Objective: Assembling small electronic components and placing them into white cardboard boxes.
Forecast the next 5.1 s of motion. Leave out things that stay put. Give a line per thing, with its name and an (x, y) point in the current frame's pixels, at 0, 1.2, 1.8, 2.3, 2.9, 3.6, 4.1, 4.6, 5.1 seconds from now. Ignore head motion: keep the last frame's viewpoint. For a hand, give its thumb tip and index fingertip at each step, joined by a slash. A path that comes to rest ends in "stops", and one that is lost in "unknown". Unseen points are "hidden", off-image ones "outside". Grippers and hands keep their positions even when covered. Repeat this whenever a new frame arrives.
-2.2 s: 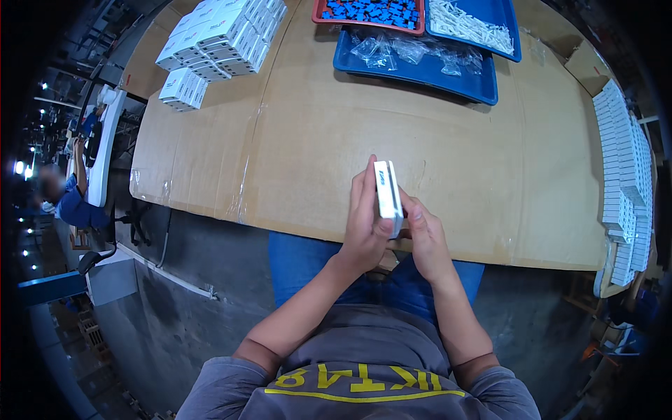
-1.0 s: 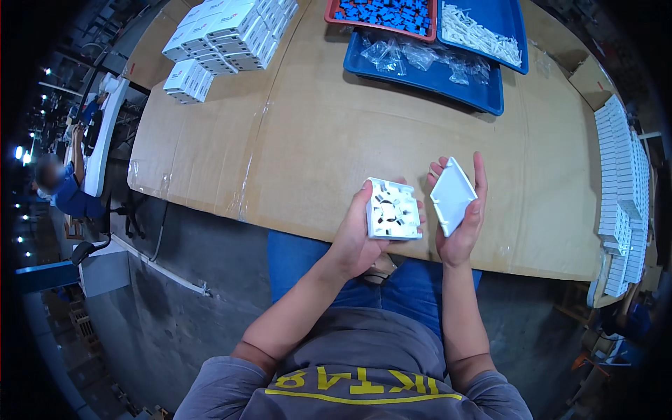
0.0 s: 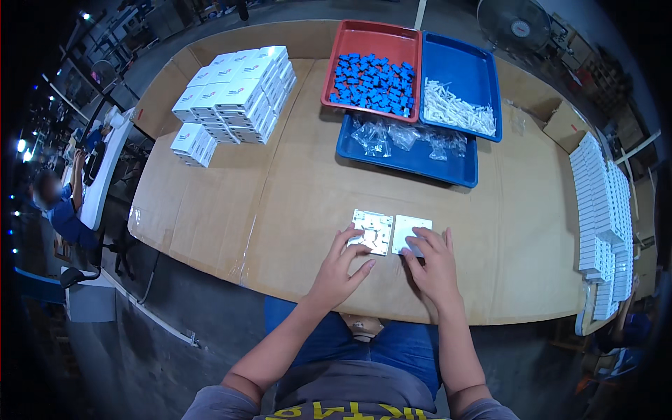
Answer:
small clear zip bag: hidden (386, 228) (380, 279) (372, 270) (368, 284) (365, 287) (372, 301) (374, 302) (380, 294)
left hand: (371, 265)/(369, 252) (356, 242)/(351, 225) (376, 265)/(383, 265) (363, 264)/(351, 248) (383, 298)/(380, 266) (381, 298)/(376, 271) (378, 280)/(392, 293) (377, 278)/(394, 292) (376, 275)/(395, 286)
right hand: (406, 253)/(411, 240) (397, 228)/(395, 226) (395, 280)/(391, 272) (387, 283)/(381, 277) (387, 277)/(375, 283) (389, 277)/(374, 284) (396, 278)/(372, 276) (380, 284)/(364, 282) (396, 271)/(382, 272)

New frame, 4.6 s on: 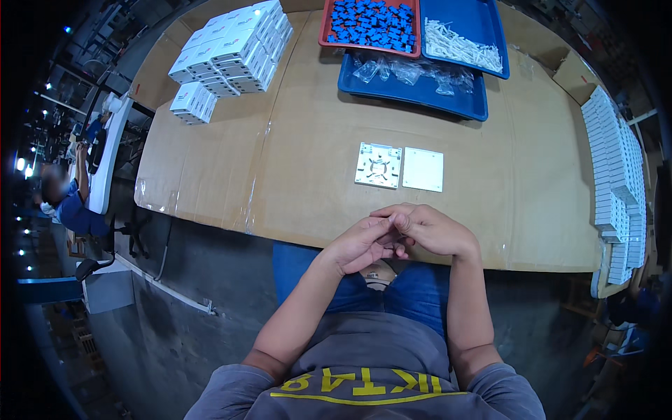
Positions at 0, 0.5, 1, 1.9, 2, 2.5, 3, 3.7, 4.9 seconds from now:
small clear zip bag: (387, 239) (393, 230) (387, 221) (394, 226) (397, 225) (383, 209) (395, 212) (386, 218) (391, 211)
small white plastic piece: hidden hidden hidden (464, 34) (473, 24) (456, 101) (404, 196) hidden hidden
left hand: (389, 214)/(408, 229) (388, 210)/(409, 223) (377, 204)/(406, 214) (384, 206)/(413, 218) (387, 205)/(417, 217) (371, 198)/(400, 199) (380, 193)/(406, 199) (381, 194)/(402, 203) (377, 194)/(408, 201)
right hand: (392, 215)/(376, 218) (409, 201)/(394, 206) (465, 46)/(463, 43) (465, 33)/(463, 27) (472, 23)/(471, 18) (458, 99)/(455, 91) (412, 195)/(410, 188) (383, 206)/(386, 214) (459, 42)/(465, 42)

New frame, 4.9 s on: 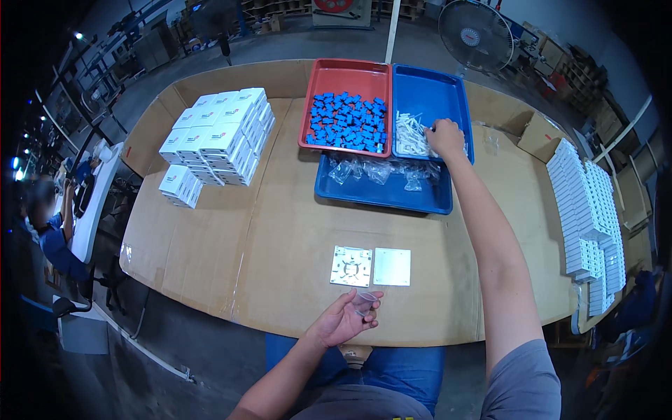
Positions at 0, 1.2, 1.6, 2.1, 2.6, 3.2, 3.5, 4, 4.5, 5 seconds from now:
small white plastic piece: (428, 129) (400, 269) (377, 297) hidden hidden hidden hidden hidden hidden hidden
right hand: (430, 131)/(435, 129) (404, 272)/(402, 265) (386, 298)/(381, 291) (373, 304)/(368, 308) (367, 303)/(365, 307) (386, 262)/(376, 265) (432, 163)/(429, 161) (437, 133)/(432, 130) stops

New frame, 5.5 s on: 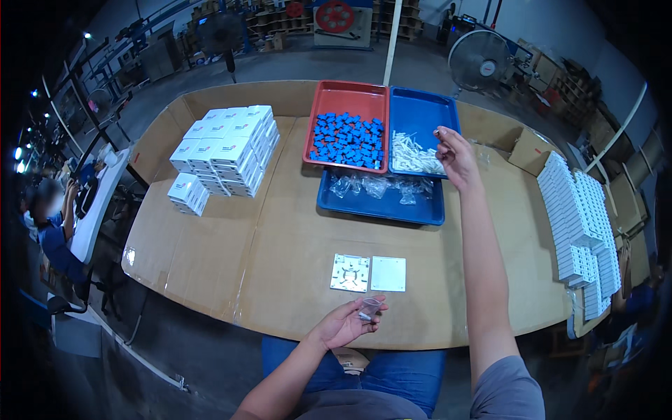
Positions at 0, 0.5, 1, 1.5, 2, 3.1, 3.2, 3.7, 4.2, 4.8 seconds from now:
small white plastic piece: (437, 133) (442, 178) (385, 289) (372, 309) hidden hidden hidden hidden hidden hidden
small white plastic piece: hidden hidden hidden hidden hidden hidden hidden hidden (415, 160) (441, 157)
right hand: (443, 131)/(438, 129) (451, 180)/(448, 170) (387, 290)/(388, 284) (378, 305)/(374, 301) (366, 310)/(364, 315) (364, 301)/(363, 308) (377, 279)/(372, 283) (413, 169)/(411, 158) (416, 162)/(414, 158) (450, 165)/(447, 157)

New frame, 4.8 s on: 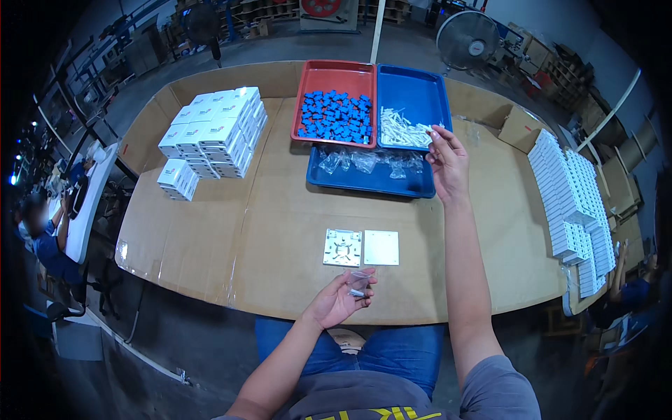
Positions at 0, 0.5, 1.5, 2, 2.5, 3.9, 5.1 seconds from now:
small clear zip bag: (358, 285) (360, 283) (360, 289) (358, 290) (359, 288) (360, 284) (360, 264)
small white plastic piece: (426, 128) (392, 249) (361, 278) hidden hidden hidden hidden
small white plastic piece: hidden hidden hidden hidden hidden (415, 137) (375, 242)
left hand: (347, 271)/(372, 271) (349, 272)/(374, 271) (352, 272)/(372, 275) (352, 272)/(372, 274) (351, 272)/(371, 275) (351, 273)/(375, 272) (343, 251)/(370, 246)
right hand: (436, 135)/(433, 129) (398, 249)/(395, 244) (364, 277)/(361, 281) (358, 277)/(356, 282) (360, 274)/(357, 279) (415, 140)/(416, 140) (389, 234)/(389, 226)

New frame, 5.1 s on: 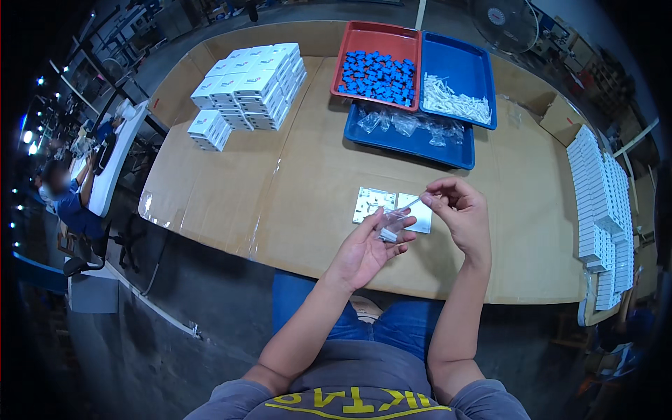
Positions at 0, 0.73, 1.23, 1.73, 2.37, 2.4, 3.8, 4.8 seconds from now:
small clear zip bag: (392, 226) (397, 236) (397, 238) (407, 235) (395, 234) (395, 234) (398, 238) (400, 241)
small white plastic piece: (411, 204) (403, 228) hidden hidden hidden hidden hidden hidden
left hand: (376, 209)/(404, 209) (392, 224)/(409, 224) (393, 223)/(411, 228) (400, 230)/(411, 230) (389, 227)/(389, 220) (389, 227)/(389, 221) (389, 231)/(388, 224) (395, 240)/(396, 231)
right hand: (426, 197)/(427, 189) (408, 226)/(405, 223) (409, 232)/(406, 229) (411, 224)/(418, 203) (405, 230)/(405, 223) (405, 230)/(405, 224) (400, 234)/(402, 227) (401, 239)/(404, 235)

